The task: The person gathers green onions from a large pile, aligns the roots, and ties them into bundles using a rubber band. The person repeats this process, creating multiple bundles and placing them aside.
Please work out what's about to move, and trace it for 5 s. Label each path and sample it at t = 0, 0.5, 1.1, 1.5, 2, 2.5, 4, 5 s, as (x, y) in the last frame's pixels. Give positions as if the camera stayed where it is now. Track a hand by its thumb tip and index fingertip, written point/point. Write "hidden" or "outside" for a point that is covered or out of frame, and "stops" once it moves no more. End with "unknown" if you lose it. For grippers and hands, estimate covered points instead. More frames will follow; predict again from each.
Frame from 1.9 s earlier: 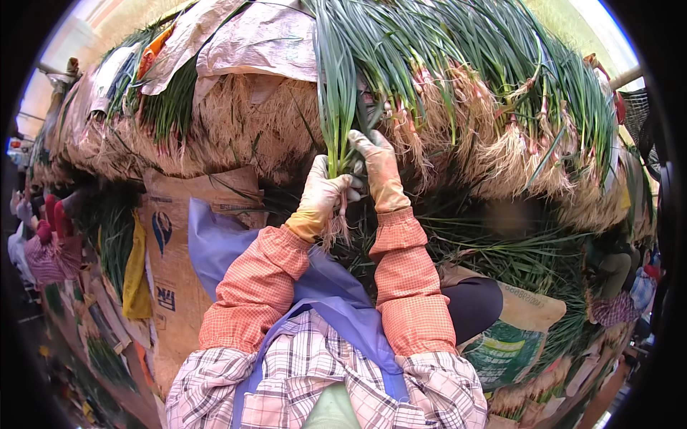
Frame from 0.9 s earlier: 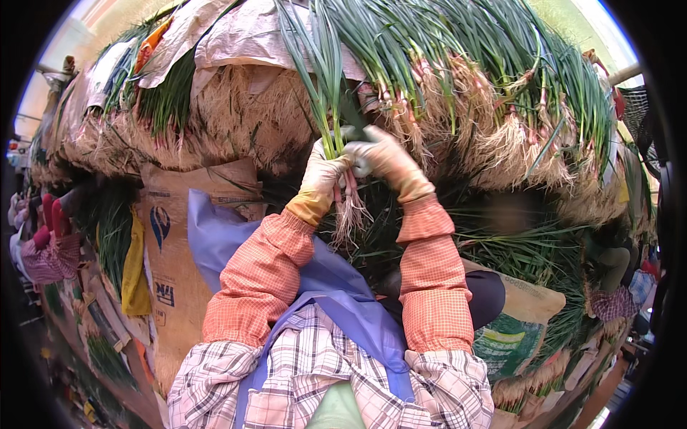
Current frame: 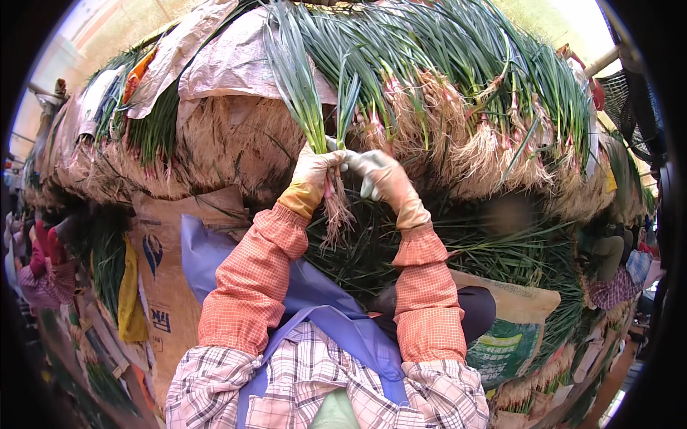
bunch of green onions: (313, 127) (326, 148) (314, 149) (318, 148) (242, 94) (311, 126) (315, 143) (308, 127)
left hand: (341, 151)/(337, 149) (343, 182)/(349, 174) (340, 173)/(334, 165) (341, 182)/(334, 172) (274, 105)/(269, 98) (337, 155)/(337, 148) (332, 180)/(337, 174) (333, 145)/(337, 133)
right hand: (355, 163)/(355, 166) (344, 152)/(335, 143) (390, 140)/(374, 124) (346, 130)/(336, 127) (336, 175)/(338, 165) (332, 143)/(337, 148) (333, 148)/(331, 153) (357, 151)/(361, 151)

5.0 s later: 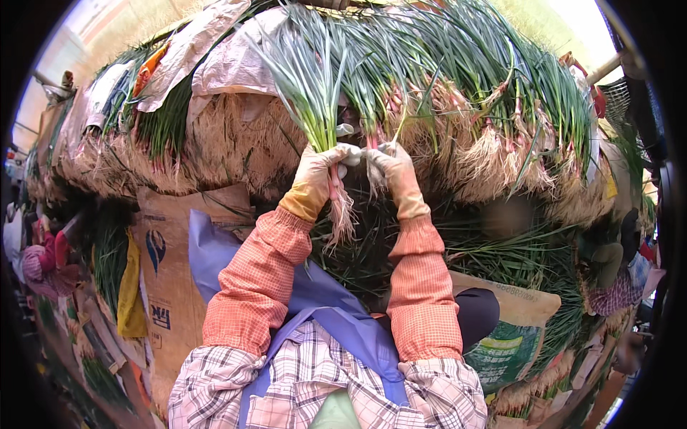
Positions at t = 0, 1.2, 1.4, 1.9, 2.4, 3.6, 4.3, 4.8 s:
bunch of green onions: (321, 127) (319, 131) (289, 106) (290, 115) (313, 139) (310, 87) (309, 102) (210, 57)
left hand: (345, 144)/(349, 134) (341, 150)/(341, 146) (320, 117)/(319, 119) (316, 125)/(316, 117) (333, 166)/(332, 159) (330, 101)/(337, 106) (324, 123)/(328, 119) (234, 60)/(248, 60)
right hand: (367, 152)/(371, 152) (347, 170)/(341, 169) (372, 157)/(364, 144) (360, 153)/(363, 151) (337, 144)/(341, 143) (375, 232)/(370, 224) (326, 167)/(329, 162) (360, 129)/(369, 123)

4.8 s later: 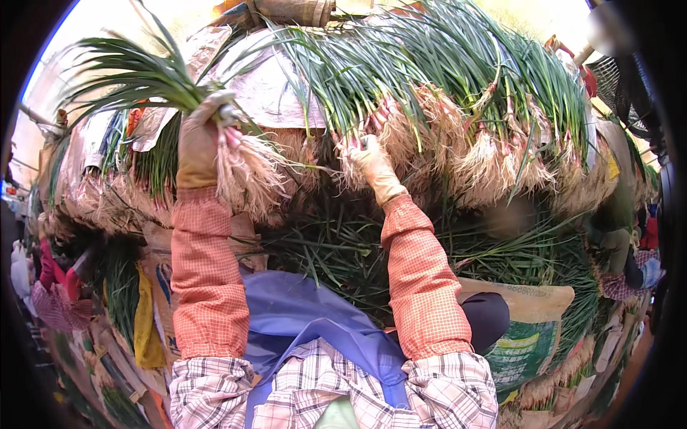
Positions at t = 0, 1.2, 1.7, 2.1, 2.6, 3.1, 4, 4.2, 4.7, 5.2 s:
bunch of green onions: (191, 99) (205, 107) (180, 88) (202, 113) (186, 74) (316, 147) (319, 143) (321, 148) (340, 169) (319, 186)
left hand: (215, 100)/(229, 97) (212, 108)/(231, 94) (182, 92)/(207, 74) (196, 131)/(219, 110) (164, 79)/(195, 74) (340, 173)/(343, 166) (342, 160)/(348, 145) (349, 171)/(355, 159) (358, 197)/(356, 184) (338, 211)/(345, 204)
right hand: (351, 149)/(360, 141) (341, 160)/(346, 136) (299, 255)/(295, 247) (221, 134)/(220, 114) (259, 134)/(262, 119) (349, 190)/(353, 185) (405, 136)/(406, 140) (390, 161)/(387, 162) (364, 169)/(366, 175) (407, 152)/(390, 151)

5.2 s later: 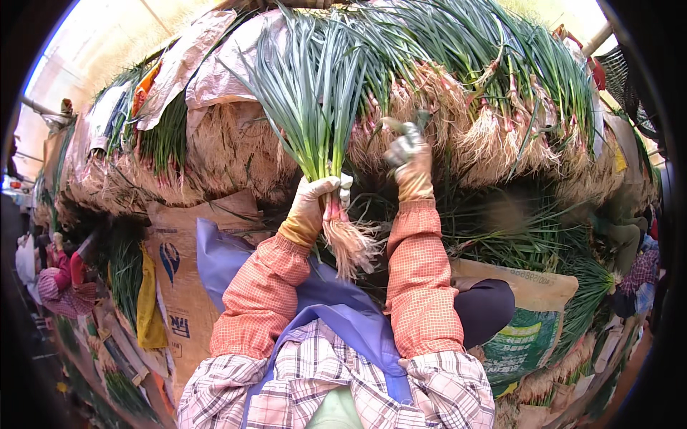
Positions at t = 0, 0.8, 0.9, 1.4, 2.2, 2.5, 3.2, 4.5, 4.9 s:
bunch of green onions: (320, 156) (323, 152) (301, 138) (330, 130) (332, 144) (335, 137) (316, 131) (316, 130) (325, 135)
left hand: (338, 181)/(345, 175) (329, 178)/(341, 166) (318, 163)/(332, 153) (349, 157)/(354, 148) (342, 171)/(354, 167) (346, 166)/(353, 163) (336, 153)/(342, 147) (340, 149)/(352, 135) (344, 154)/(356, 148)
right hand: (410, 126)/(392, 124) (390, 179)/(385, 179) (382, 204)/(382, 201) (362, 175)/(359, 176) (385, 135)/(378, 142) (358, 144)/(357, 147) (370, 160)/(362, 160) (381, 118)/(389, 118) (371, 172)/(367, 174)

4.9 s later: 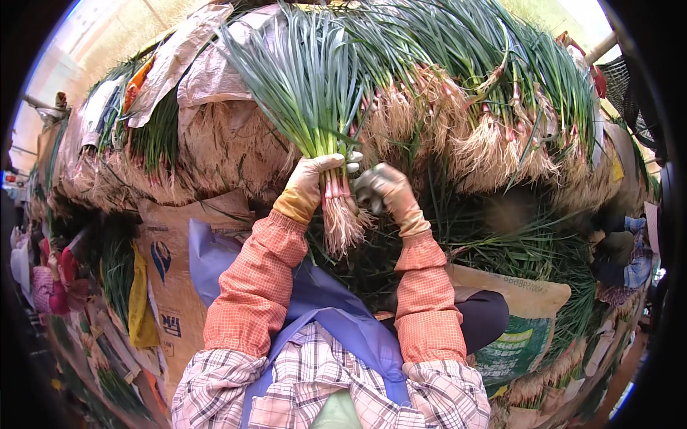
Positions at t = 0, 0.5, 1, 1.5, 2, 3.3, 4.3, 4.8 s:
bunch of green onions: (320, 137) (322, 147) (305, 140) (316, 144) (325, 148) (329, 158) (314, 162) (309, 165)
left hand: (339, 158)/(352, 152) (339, 170)/(339, 161) (324, 161)/(335, 151) (330, 164)/(348, 162) (338, 173)/(353, 173) (346, 181)/(361, 179) (311, 185)/(330, 192) (316, 191)/(327, 190)
right hand: (366, 178)/(362, 179) (379, 136)/(363, 132) (374, 119)/(374, 116) (388, 179)/(385, 168) (395, 164)/(392, 153) (372, 144)/(379, 136) (348, 157)/(340, 154) (420, 144)/(407, 139)

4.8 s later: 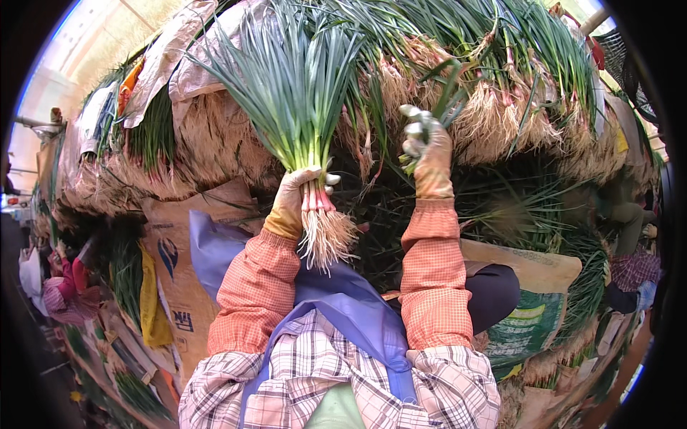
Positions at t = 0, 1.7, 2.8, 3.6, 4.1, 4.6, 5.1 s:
bunch of green onions: (305, 145) (239, 125) (291, 65) (218, 68) (219, 73) (219, 62) (285, 135)
left hand: (313, 171)/(325, 169) (252, 139)/(270, 136) (311, 79)/(316, 72) (232, 79)/(237, 78) (227, 84)/(239, 81) (229, 69)/(240, 73) (295, 158)/(304, 153)
right hand: (416, 116)/(403, 112) (388, 161)/(384, 164) (351, 101)/(364, 91) (319, 94)/(314, 103) (248, 99)/(250, 105) (352, 130)/(346, 130) (329, 185)/(330, 178)

